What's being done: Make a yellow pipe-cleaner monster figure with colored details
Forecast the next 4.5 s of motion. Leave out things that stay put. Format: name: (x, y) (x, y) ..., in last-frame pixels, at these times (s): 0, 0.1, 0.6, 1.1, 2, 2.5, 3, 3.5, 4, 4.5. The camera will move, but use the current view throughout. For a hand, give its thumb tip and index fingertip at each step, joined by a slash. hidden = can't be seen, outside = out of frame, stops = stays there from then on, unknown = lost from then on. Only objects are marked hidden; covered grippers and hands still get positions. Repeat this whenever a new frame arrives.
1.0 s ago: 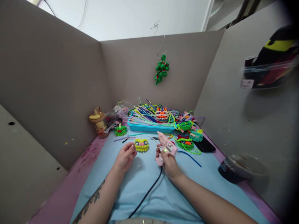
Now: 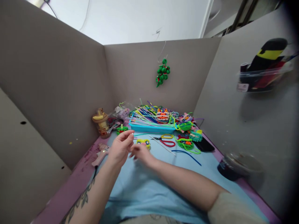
tiny pale pink decoration: (132, 134) (137, 136) hidden hidden (139, 142) hidden hidden hidden hidden hidden
left hand: (134, 135)/(133, 132) (138, 137)/(137, 134) (135, 142)/(134, 140) (134, 141)/(132, 140) (141, 144)/(139, 141) (141, 144)/(141, 141) (142, 144)/(142, 141) (139, 146)/(136, 142) (143, 148)/(142, 143) (139, 144)/(133, 139)
right hand: (131, 147)/(130, 148) (149, 138)/(148, 139) (152, 146)/(148, 143) (148, 144)/(148, 140) (148, 146)/(149, 139) (147, 148)/(148, 140) (147, 148)/(148, 140) (148, 144)/(152, 137) (149, 144)/(153, 137) (152, 142)/(153, 136)

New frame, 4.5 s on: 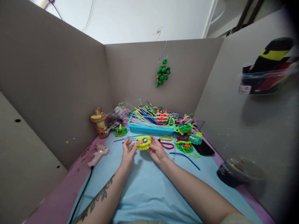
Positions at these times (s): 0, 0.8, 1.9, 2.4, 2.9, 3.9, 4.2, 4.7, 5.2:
left hand: (136, 145)/(130, 140) (141, 149)/(136, 139) (141, 149)/(136, 140) (142, 150)/(137, 140) (142, 150)/(137, 140) (144, 151)/(138, 140) (143, 150)/(138, 140) (144, 151)/(138, 140) (140, 153)/(139, 142)

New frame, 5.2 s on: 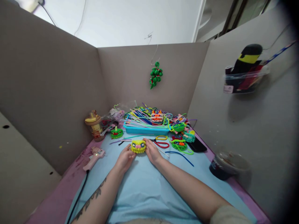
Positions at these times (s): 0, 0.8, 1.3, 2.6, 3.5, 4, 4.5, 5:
teal pipe cleaner: (135, 136) (135, 136) (135, 136) (135, 136) (140, 128) (145, 129) (121, 135) (125, 130)
left hand: (136, 154)/(134, 143) (134, 152)/(124, 140) (134, 151)/(127, 141) (109, 155)/(112, 150) (128, 133)/(128, 133) (131, 134)/(130, 137) (139, 144)/(138, 147) (139, 145)/(140, 144)
right hand: (146, 140)/(144, 139) (145, 142)/(143, 138) (143, 144)/(143, 140) (144, 143)/(144, 142) (144, 145)/(141, 145) (147, 139)/(145, 136) (141, 149)/(139, 147) (140, 153)/(136, 152)

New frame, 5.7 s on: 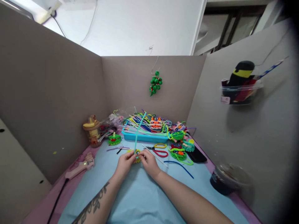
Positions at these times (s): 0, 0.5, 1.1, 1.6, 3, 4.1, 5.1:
teal pipe cleaner: (138, 131) (144, 133) (149, 137) (152, 148) (152, 141) stops
left hand: (138, 156)/(139, 151) (139, 159)/(141, 154) (140, 160)/(139, 157) (138, 158)/(139, 156) (140, 159)/(141, 160) stops

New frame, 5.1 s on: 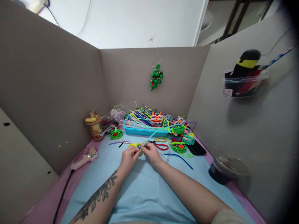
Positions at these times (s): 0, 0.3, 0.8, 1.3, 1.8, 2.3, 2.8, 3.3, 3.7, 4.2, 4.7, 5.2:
teal pipe cleaner: (152, 134) (143, 126) (124, 130) (122, 139) (123, 135) (119, 135) (123, 134) (145, 133) (129, 132) (121, 135) (125, 137) (127, 134)
left hand: (140, 151)/(141, 152) (140, 151)/(141, 152) (139, 148)/(140, 150) (136, 145)/(134, 151) (138, 146)/(135, 152) (136, 144)/(133, 150) (137, 145)/(136, 150) (138, 147)/(138, 148) (139, 149)/(140, 151) (139, 149)/(137, 147) stops
right hand: (141, 147)/(142, 149) (141, 147)/(143, 150) (141, 147)/(143, 148) (139, 151)/(139, 148) (142, 150)/(138, 149) (140, 152)/(138, 149) (141, 150)/(139, 150) (140, 153)/(137, 154) (141, 151)/(138, 152) (141, 150)/(139, 149) (144, 149)/(142, 151) (143, 150)/(141, 152)

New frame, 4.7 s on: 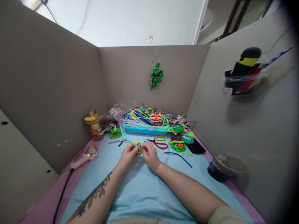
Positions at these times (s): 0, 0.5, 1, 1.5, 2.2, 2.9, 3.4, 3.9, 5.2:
teal pipe cleaner: (125, 136) (126, 133) (117, 140) (117, 132) (137, 129) (155, 137) (150, 134) (149, 132) (156, 135)
left hand: (139, 147)/(139, 147) (139, 147)/(137, 146) (139, 147)/(137, 147) (138, 148)/(137, 148) (140, 152)/(137, 138) (142, 151)/(141, 156) (141, 151)/(140, 153) (142, 154)/(138, 149) (143, 155)/(140, 157)
right hand: (143, 148)/(141, 150) (143, 149)/(141, 151) (143, 148)/(142, 149) (140, 150)/(141, 151) (138, 153)/(139, 150) (141, 148)/(142, 149) (141, 146)/(140, 148) (140, 149)/(139, 150) (143, 145)/(144, 145)

